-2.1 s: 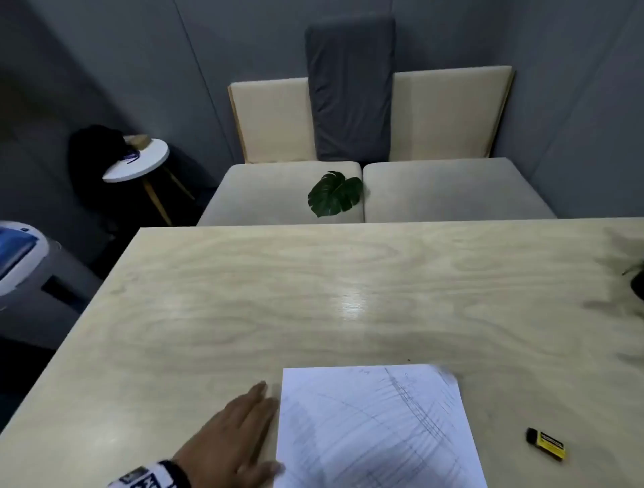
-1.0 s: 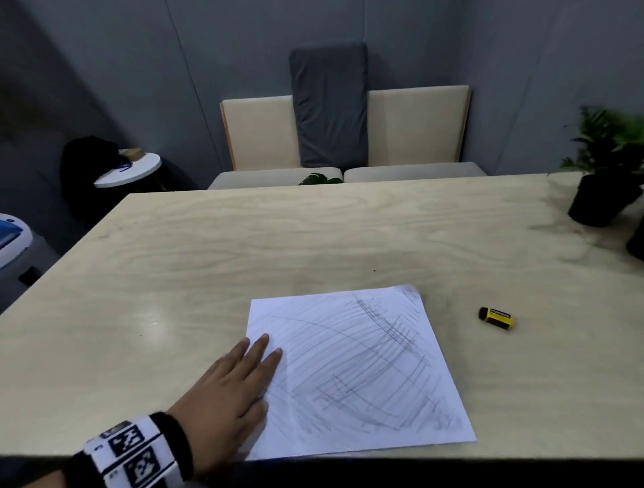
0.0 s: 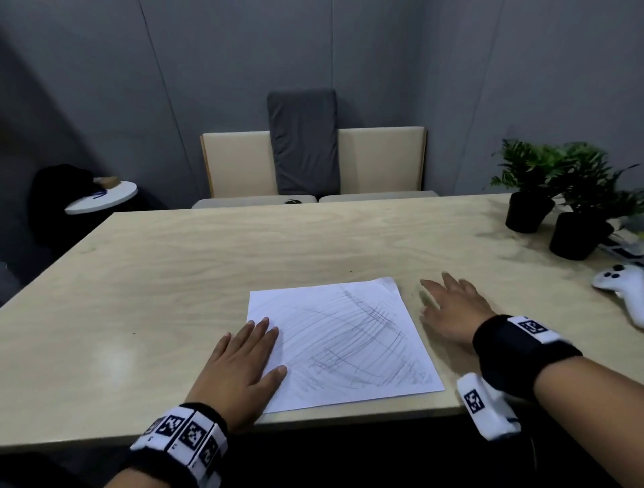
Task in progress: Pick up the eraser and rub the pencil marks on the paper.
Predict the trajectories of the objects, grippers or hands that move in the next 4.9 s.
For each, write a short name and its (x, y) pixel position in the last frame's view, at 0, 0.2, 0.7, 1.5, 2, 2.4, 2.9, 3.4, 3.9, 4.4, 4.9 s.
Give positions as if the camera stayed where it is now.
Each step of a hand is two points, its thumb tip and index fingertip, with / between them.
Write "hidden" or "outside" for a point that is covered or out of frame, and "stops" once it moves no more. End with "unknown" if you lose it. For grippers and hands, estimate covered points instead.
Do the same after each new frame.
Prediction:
yellow and black eraser: (438, 311) (433, 314) (418, 323) (417, 362) (405, 363) (393, 362) (393, 364) (394, 363) (392, 367) (392, 368) (389, 373)
white paper with pencil marks: (334, 340) (334, 340) (334, 340) (334, 340) (309, 336) stops
left hand: (280, 366)/(277, 321) (278, 364)/(279, 326) (268, 365)/(280, 329) (277, 367)/(278, 341) (358, 386)/(354, 337) (361, 386)/(354, 336) (368, 393)/(359, 336) (373, 397)/(361, 336) (375, 399)/(362, 335) (375, 399)/(362, 336) (376, 401)/(369, 340)
right hand: (425, 308)/(425, 278) (437, 316)/(429, 312) (416, 326)/(404, 321) (417, 369)/(398, 348) (400, 377)/(392, 354) (391, 373)/(377, 348) (394, 376)/(378, 352) (395, 374)/(380, 354) (394, 378)/(379, 357) (395, 379)/(378, 361) (393, 383)/(376, 363)

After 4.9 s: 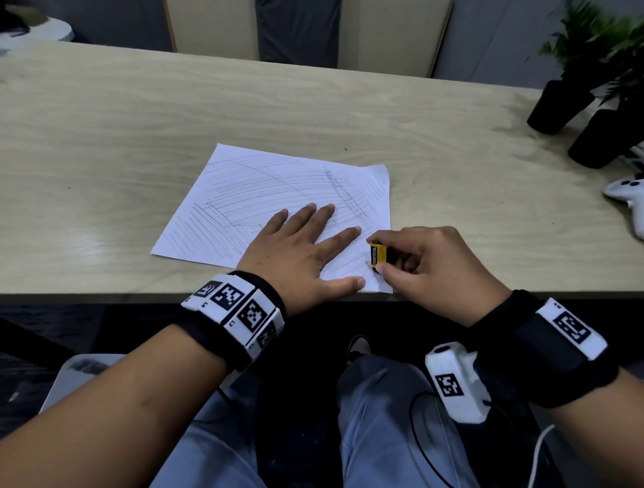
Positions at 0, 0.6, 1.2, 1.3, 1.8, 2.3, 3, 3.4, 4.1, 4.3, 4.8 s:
right hand: (384, 264)/(367, 243) (387, 265)/(370, 246) (384, 265)/(370, 247) (382, 268)/(367, 252) (382, 269)/(367, 252) (384, 270)/(368, 252) (389, 270)/(371, 250) (384, 272)/(368, 252) (388, 269)/(371, 250) (383, 268)/(365, 252) (387, 270)/(368, 259)

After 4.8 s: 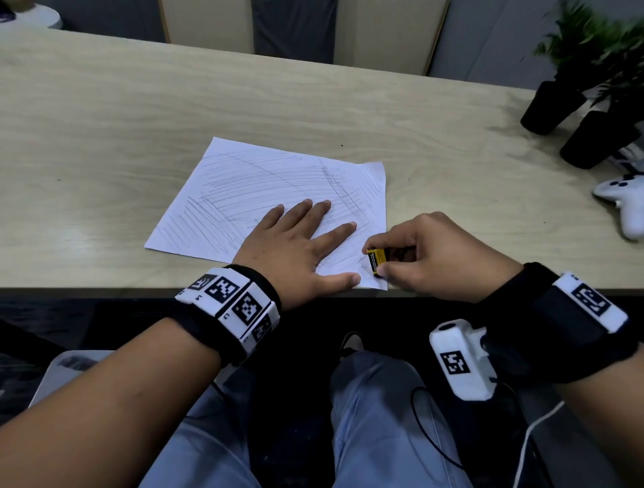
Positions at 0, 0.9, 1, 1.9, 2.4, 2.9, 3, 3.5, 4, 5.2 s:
yellow and black eraser: (378, 259) (367, 244) (363, 239) (373, 251) (365, 238) (367, 248) (364, 250) (357, 243) (362, 253) (364, 258)
left hand: (359, 275)/(357, 216) (358, 276)/(355, 215) (357, 275)/(354, 215) (357, 276)/(356, 215) (358, 275)/(356, 214) (357, 274)/(355, 216) (350, 266)/(356, 215) stops
right hand: (383, 266)/(364, 255) (371, 256)/(352, 244) (367, 249)/(352, 245) (377, 257)/(356, 249) (371, 248)/(357, 244) (369, 256)/(348, 244) (369, 258)/(347, 246) (359, 252)/(341, 245) (366, 264)/(340, 250) (367, 267)/(345, 261)

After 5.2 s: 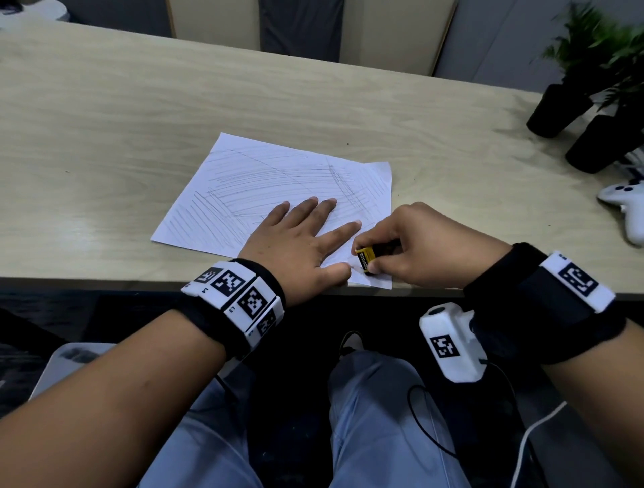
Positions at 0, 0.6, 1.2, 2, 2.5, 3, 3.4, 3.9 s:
yellow and black eraser: (368, 257) (359, 251) (376, 264) (378, 263) (387, 267) (383, 254) (376, 249) (374, 250)
left hand: (350, 263)/(361, 215) (350, 261)/(360, 214) (349, 262)/(362, 213) (349, 262)/(362, 213) (349, 261)/(362, 213) (348, 261)/(362, 212) (347, 261)/(361, 212) (330, 248)/(337, 209)
right hand: (371, 265)/(350, 259) (363, 260)/(338, 251) (382, 273)/(361, 270) (383, 273)/(363, 269) (388, 275)/(366, 270) (386, 263)/(360, 253) (379, 260)/(356, 249) (377, 261)/(354, 250)

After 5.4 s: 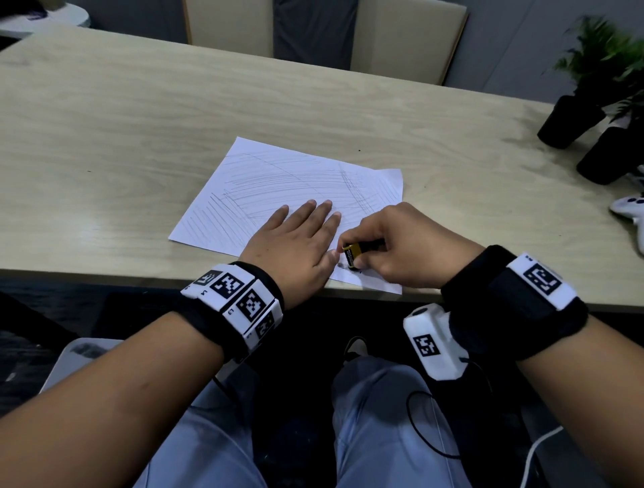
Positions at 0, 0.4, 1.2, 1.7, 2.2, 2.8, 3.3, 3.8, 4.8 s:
yellow and black eraser: (354, 253) (357, 254) (348, 253) (353, 262) (360, 264) (338, 249) (348, 249) (370, 243) (343, 249)
right hand: (358, 263)/(336, 260) (361, 263)/(342, 262) (353, 262)/(326, 258) (354, 269)/(325, 261) (360, 268)/(334, 261) (344, 255)/(338, 260) (355, 257)/(360, 266) (371, 250)/(378, 255) (346, 258)/(351, 263)

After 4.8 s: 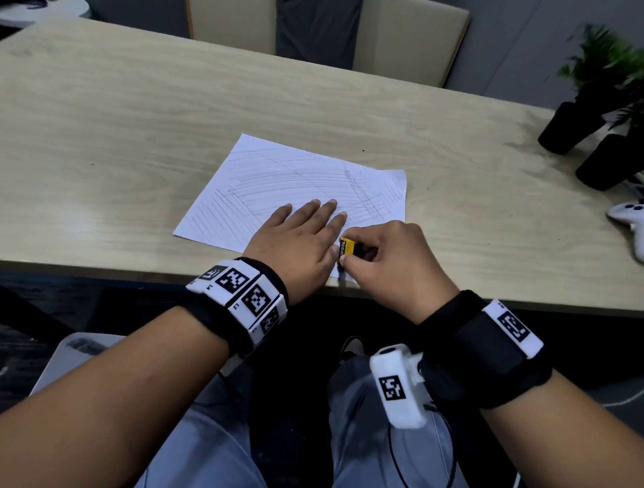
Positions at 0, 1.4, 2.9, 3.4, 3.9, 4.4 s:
yellow and black eraser: (348, 249) (370, 245) (384, 239) (371, 254) (391, 244) (375, 264)
left hand: (335, 239)/(344, 204) (336, 239)/(352, 206) (348, 245)/(354, 208) stops
right hand: (351, 257)/(356, 262) (373, 251)/(375, 254) (382, 246)/(375, 242) (372, 263)/(373, 255) (388, 253)/(386, 244) (374, 274)/(373, 265)

